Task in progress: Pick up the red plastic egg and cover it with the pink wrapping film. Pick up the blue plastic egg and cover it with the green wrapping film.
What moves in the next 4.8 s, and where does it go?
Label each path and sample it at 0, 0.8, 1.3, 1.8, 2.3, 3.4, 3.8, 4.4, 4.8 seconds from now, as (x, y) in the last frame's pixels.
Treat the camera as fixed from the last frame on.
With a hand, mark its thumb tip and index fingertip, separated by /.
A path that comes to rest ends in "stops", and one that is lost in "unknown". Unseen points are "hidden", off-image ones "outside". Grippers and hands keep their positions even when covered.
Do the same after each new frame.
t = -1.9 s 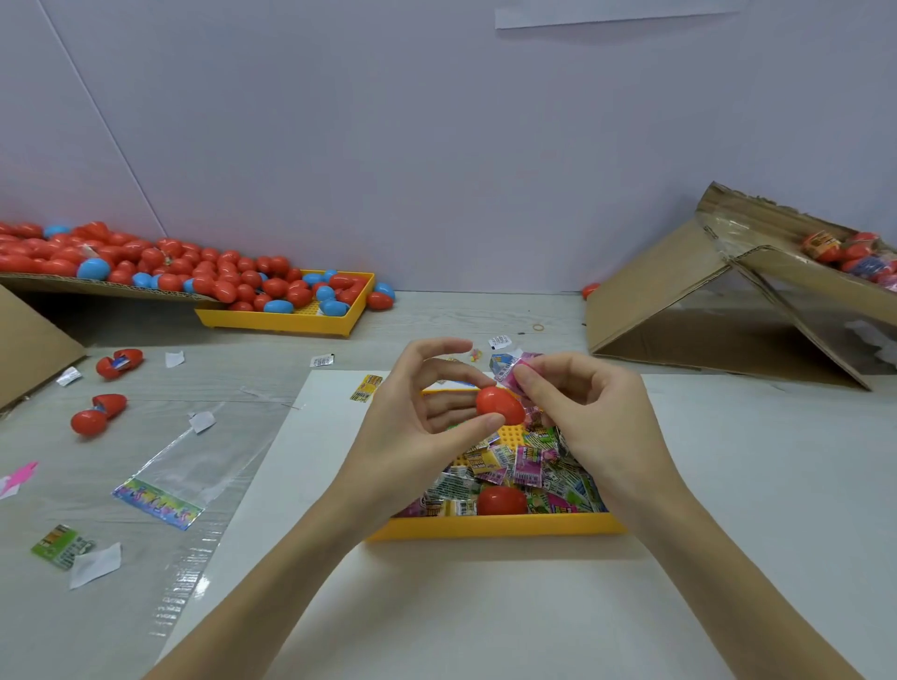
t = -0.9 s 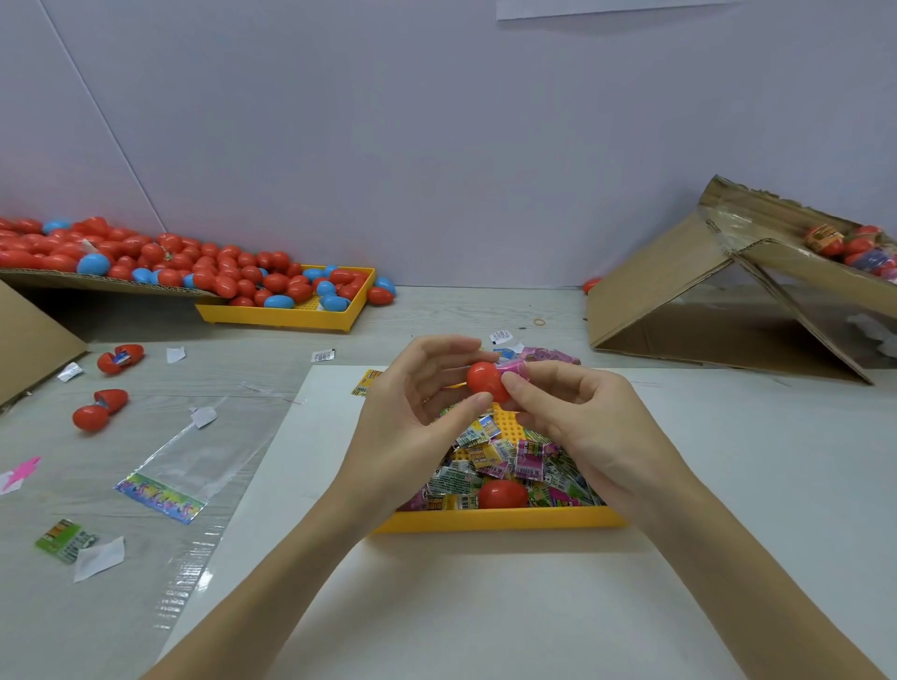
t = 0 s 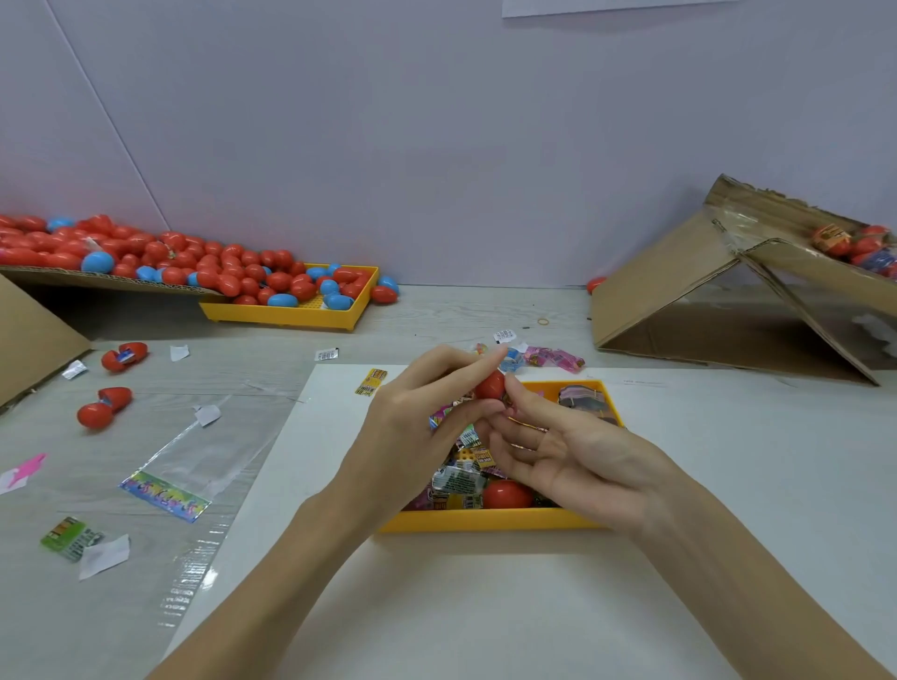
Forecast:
red plastic egg: (491, 386) (496, 381) (495, 377) (492, 370) (488, 376) (817, 226) stops
pink wrapping film: (507, 398) (509, 399) (488, 367) (483, 369) (485, 376) (811, 223) stops
left hand: (488, 398)/(495, 340) (486, 393)/(495, 349) (486, 384)/(487, 346) (488, 391)/(481, 339) (489, 395)/(481, 339) (442, 371)/(449, 368) (324, 278)/(307, 271) (307, 285)/(303, 273) (433, 324)/(424, 295)
right hand: (502, 380)/(481, 392) (504, 368)/(471, 397) (513, 355)/(464, 384) (506, 368)/(475, 385) (504, 373)/(485, 389) (579, 319)/(563, 313) (521, 359)/(500, 363) (515, 366)/(496, 372) (526, 366)/(505, 360)

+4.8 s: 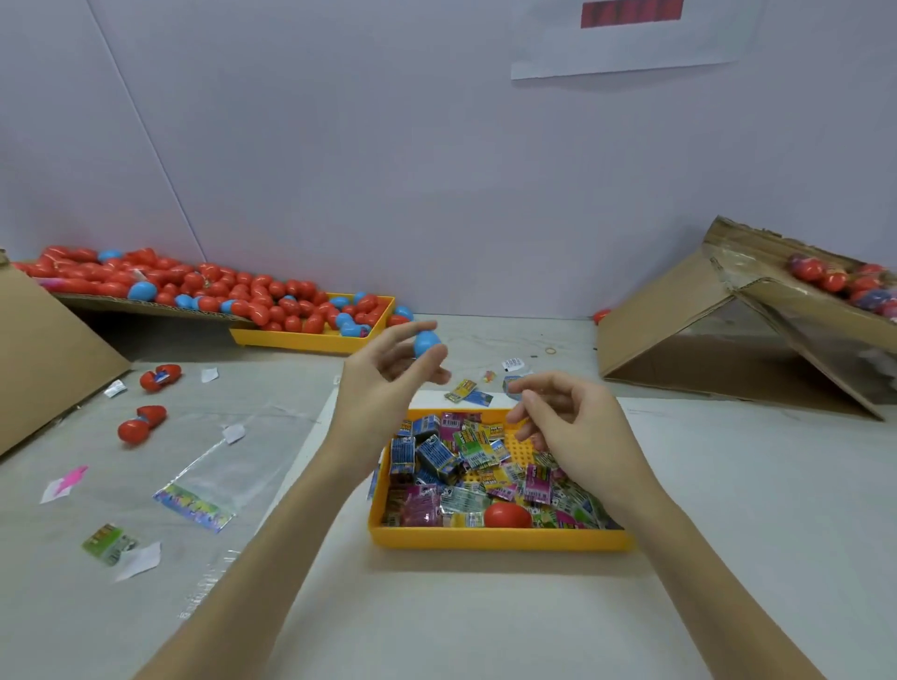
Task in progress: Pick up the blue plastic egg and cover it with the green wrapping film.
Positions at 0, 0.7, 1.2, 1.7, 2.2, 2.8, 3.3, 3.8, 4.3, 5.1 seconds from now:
blue plastic egg: (428, 345) (439, 375) (424, 412) (435, 423) (434, 419) (458, 402) (473, 398) (470, 394) (464, 396) (461, 390)
green wrapping film: (475, 449) (473, 444) (487, 405) (489, 412) (490, 420) (510, 391) (506, 395) (503, 398) (499, 398) (492, 398)
left hand: (444, 352)/(436, 326) (452, 379)/(463, 345) (478, 398)/(478, 403) (498, 419)/(498, 397) (489, 404)/(487, 424) (487, 410)/(471, 355) (485, 408)/(479, 376) (477, 399)/(477, 370) (478, 402)/(474, 373) (481, 402)/(471, 366)
right hand: (530, 393)/(510, 387) (478, 448)/(478, 432) (493, 412)/(485, 397) (496, 397)/(487, 385) (494, 402)/(486, 398) (519, 385)/(517, 379) (515, 384)/(511, 384) (515, 385)/(506, 385) (514, 387)/(505, 387) (501, 401)/(501, 393)

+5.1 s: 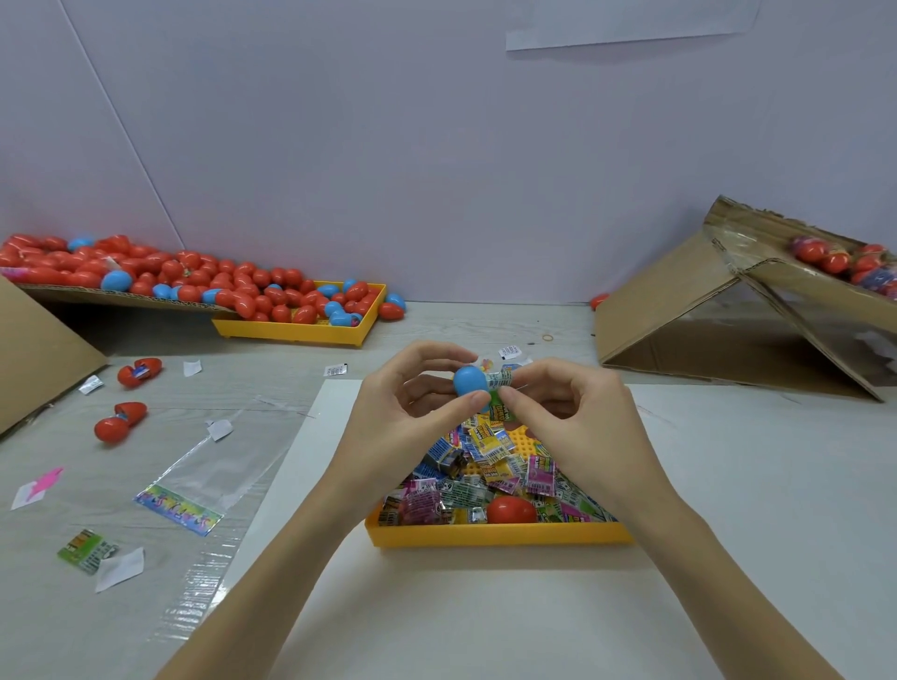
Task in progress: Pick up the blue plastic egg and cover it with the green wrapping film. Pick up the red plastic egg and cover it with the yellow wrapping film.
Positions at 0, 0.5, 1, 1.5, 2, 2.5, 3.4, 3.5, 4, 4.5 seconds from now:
blue plastic egg: (471, 383) (477, 382) (479, 386) (489, 403) (495, 373) outside stops
green wrapping film: (499, 390) (503, 383) (491, 403) (492, 401) (497, 371) outside stops
left hand: (484, 394)/(472, 355) (493, 405)/(482, 351) (476, 396)/(476, 348) (479, 407)/(483, 360) (488, 382)/(488, 348) (759, 145)/(723, 177) (335, 316)/(336, 304) (328, 313)/(323, 298) (306, 296)/(303, 287) (346, 282)/(348, 280)
right hand: (504, 391)/(503, 383) (500, 389)/(497, 384) (495, 383)/(472, 396) (492, 380)/(469, 393) (525, 363)/(493, 382) (539, 386)/(518, 391) (527, 385)/(498, 391) (530, 384)/(501, 390) (530, 382)/(501, 387) (527, 386)/(497, 393)

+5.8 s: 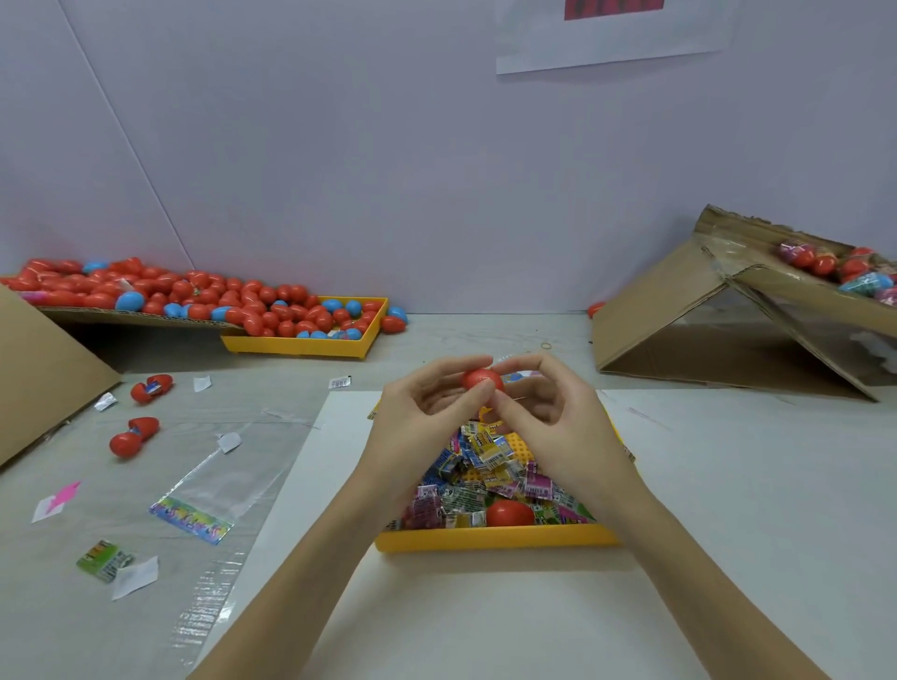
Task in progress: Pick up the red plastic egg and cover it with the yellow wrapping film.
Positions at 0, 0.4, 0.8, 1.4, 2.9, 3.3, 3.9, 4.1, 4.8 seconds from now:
red plastic egg: (482, 381) (437, 361) (442, 392) (436, 411) (488, 407) (485, 416) (481, 407) (481, 402) (481, 397)
yellow wrapping film: hidden (494, 449) (501, 406) (492, 390) (509, 400) (501, 400) (503, 398) (496, 389) (500, 388)
left hand: (486, 378)/(490, 352) (444, 368)/(436, 346) (430, 384)/(463, 375) (485, 399)/(484, 397) (488, 396)/(498, 378) (487, 399)/(501, 383) (488, 400)/(488, 365) (486, 397)/(486, 362) (489, 405)/(481, 364)
right hand: (493, 391)/(495, 369) (484, 453)/(482, 436) (489, 412)/(489, 415) (499, 384)/(494, 369) (511, 370)/(512, 407) (497, 387)/(498, 408) (506, 380)/(493, 398) (509, 382)/(494, 400) (503, 395)/(496, 394)

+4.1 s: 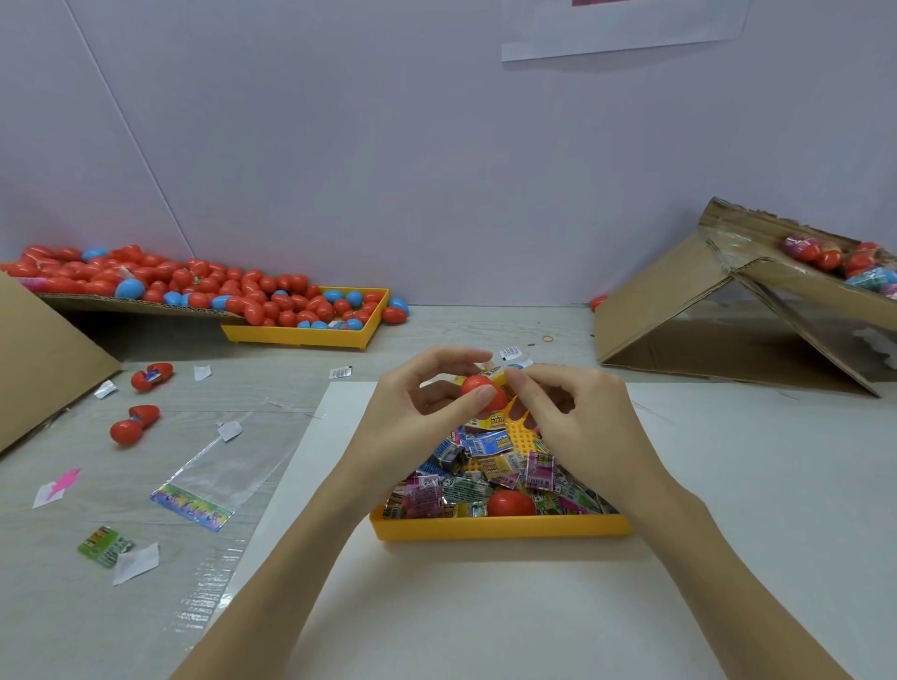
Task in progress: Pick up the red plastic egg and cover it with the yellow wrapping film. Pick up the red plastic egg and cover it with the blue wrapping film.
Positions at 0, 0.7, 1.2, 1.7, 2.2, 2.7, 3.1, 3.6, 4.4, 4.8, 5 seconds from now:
red plastic egg: (484, 393) (484, 387) (470, 374) (478, 375) (481, 374) (492, 378) (494, 383) (490, 400) hidden hidden hidden
yellow wrapping film: (499, 380) (503, 379) (496, 369) (499, 368) (506, 377) (506, 392) (504, 391) (501, 401) hidden hidden hidden
left hand: (489, 387)/(490, 352) (492, 396)/(485, 355) (482, 377)/(473, 349) (495, 400)/(475, 347) (488, 400)/(481, 340) (482, 397)/(492, 343) (494, 401)/(496, 348) (499, 413)/(498, 379) (536, 228)/(536, 234) (343, 317)/(324, 316) (334, 302)/(323, 316)
right hand: (512, 372)/(497, 391) (507, 386)/(499, 385) (500, 379)/(479, 377) (500, 371)/(475, 387) (511, 355)/(484, 379) (507, 367)/(485, 381) (505, 367)/(485, 384) (506, 369)/(481, 397) (543, 368)/(503, 392) (532, 372)/(494, 395) (531, 373)/(492, 396)

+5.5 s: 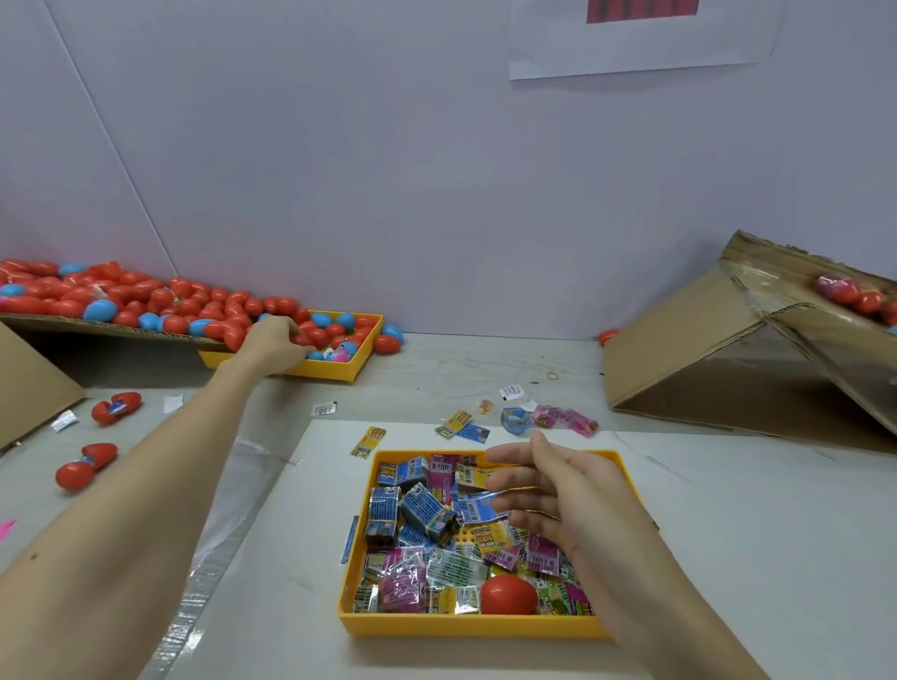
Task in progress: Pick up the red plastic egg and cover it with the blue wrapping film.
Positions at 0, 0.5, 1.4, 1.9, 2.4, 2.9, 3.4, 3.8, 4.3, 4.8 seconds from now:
red plastic egg: hidden (427, 374) (436, 430) (415, 462) (436, 486) (476, 469) (489, 468) (482, 465) (480, 462) (469, 447)
blue wrapping film: (479, 508) (479, 508) (478, 507) (488, 476) (474, 486) (516, 443) (512, 441) (504, 440) stops
left hand: (308, 349)/(296, 339) (418, 365)/(435, 353) (455, 435)/(457, 405) (473, 453)/(460, 451) (485, 492)/(479, 482) (496, 500)/(480, 443) (489, 467)/(491, 413) (484, 461)/(487, 411) (481, 461)/(488, 426) (478, 457)/(477, 409)
right hand: (533, 432)/(487, 459) (536, 433)/(511, 424) (495, 498)/(498, 489) (498, 473)/(516, 522) (480, 486)/(474, 473) (525, 424)/(522, 431) (523, 426)/(520, 427) (517, 432)/(507, 433) (502, 446)/(497, 436) (488, 467)/(495, 438)

